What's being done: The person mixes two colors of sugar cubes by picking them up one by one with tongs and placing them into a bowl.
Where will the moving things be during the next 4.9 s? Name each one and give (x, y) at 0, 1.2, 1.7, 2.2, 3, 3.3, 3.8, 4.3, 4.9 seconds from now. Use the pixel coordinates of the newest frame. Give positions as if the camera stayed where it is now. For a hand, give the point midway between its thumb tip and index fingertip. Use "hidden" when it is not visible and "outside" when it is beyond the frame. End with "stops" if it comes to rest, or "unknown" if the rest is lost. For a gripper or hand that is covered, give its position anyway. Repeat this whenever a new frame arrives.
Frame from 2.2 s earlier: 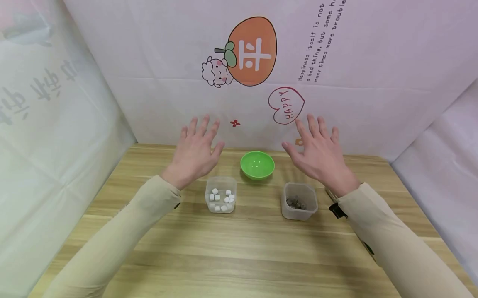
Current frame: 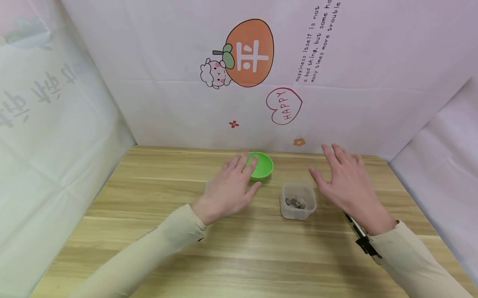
left hand: (263, 171) (282, 186) (285, 193) (291, 196) (296, 199) (297, 201) (295, 199) stops
right hand: (321, 157) (338, 175) (346, 189) (354, 202) (363, 218) (361, 220) (359, 220) (359, 220) (358, 225)

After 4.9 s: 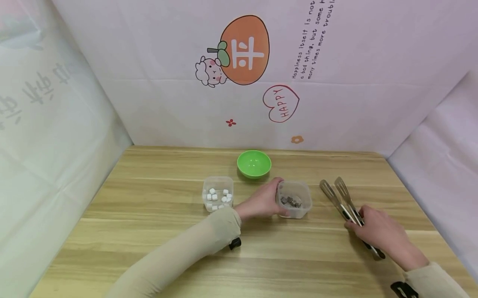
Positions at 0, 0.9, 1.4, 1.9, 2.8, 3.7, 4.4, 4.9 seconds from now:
metal tongs with dark grips: (351, 214) (352, 198) (357, 188) (361, 184) (374, 174) (372, 173) (361, 173) (361, 173)
right hand: (357, 222) (367, 206) (374, 195) (378, 187) (386, 166) (377, 171) (361, 175) (355, 170)

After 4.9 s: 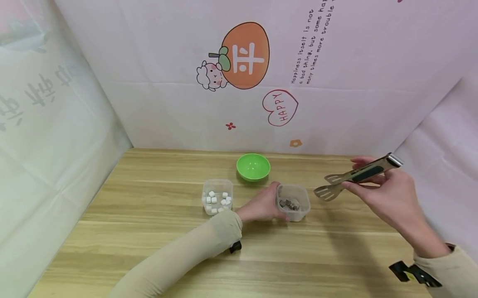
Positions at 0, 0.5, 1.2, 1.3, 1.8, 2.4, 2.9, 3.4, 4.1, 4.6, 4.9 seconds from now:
metal tongs with dark grips: (358, 175) (357, 171) (351, 177) (352, 176) (353, 172) (347, 172) (336, 171) (324, 173) (315, 175) (311, 176) (309, 176)
clear plastic tub of brown sugar cubes: (293, 203) (291, 203) (288, 203) (288, 203) (288, 204) (287, 204) (285, 205) (283, 205) (280, 205) stops
left hand: (290, 204) (288, 204) (286, 205) (286, 205) (286, 206) (286, 206) (285, 206) (282, 206) (279, 204) stops
right hand: (352, 173) (351, 172) (346, 179) (346, 178) (347, 175) (342, 174) (332, 175) (323, 175) (314, 176) (311, 177) (309, 177)

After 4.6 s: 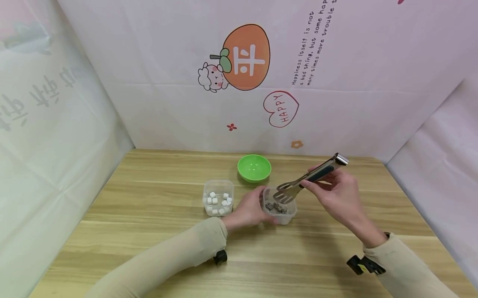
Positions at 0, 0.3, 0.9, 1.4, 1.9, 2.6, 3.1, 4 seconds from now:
metal tongs with dark grips: (311, 176) (310, 177) (306, 178) (302, 178) (301, 178) (297, 178) (300, 177) (311, 170)
right hand: (311, 178) (310, 177) (306, 178) (303, 177) (302, 177) (299, 177) (302, 176) (312, 171)

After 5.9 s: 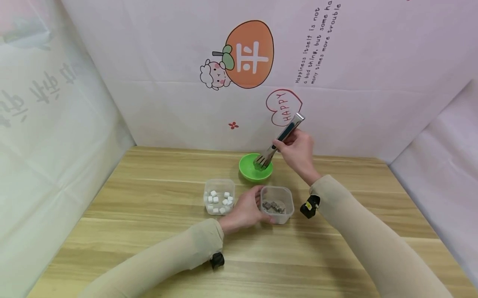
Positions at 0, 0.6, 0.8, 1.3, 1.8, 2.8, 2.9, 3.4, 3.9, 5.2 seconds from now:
metal tongs with dark grips: (280, 140) (276, 142) (275, 142) (274, 143) (275, 141) (297, 141) (301, 142) (305, 152) (310, 156) (301, 176)
right hand: (281, 140) (278, 141) (277, 142) (276, 142) (278, 141) (298, 139) (300, 139) (306, 149) (308, 155) (303, 173)

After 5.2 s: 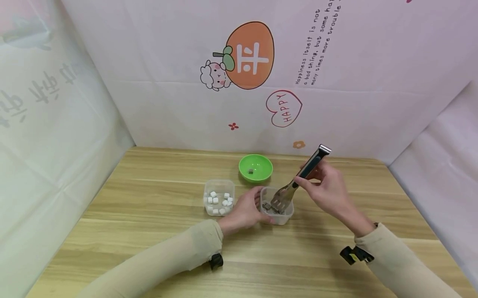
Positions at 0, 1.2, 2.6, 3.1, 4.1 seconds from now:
metal tongs with dark grips: (301, 176) (296, 179) (311, 153) (302, 143) (285, 139)
brown sugar cube: hidden hidden (276, 182) (270, 172) (260, 166)
right hand: (303, 174) (297, 176) (314, 149) (305, 139) (287, 135)

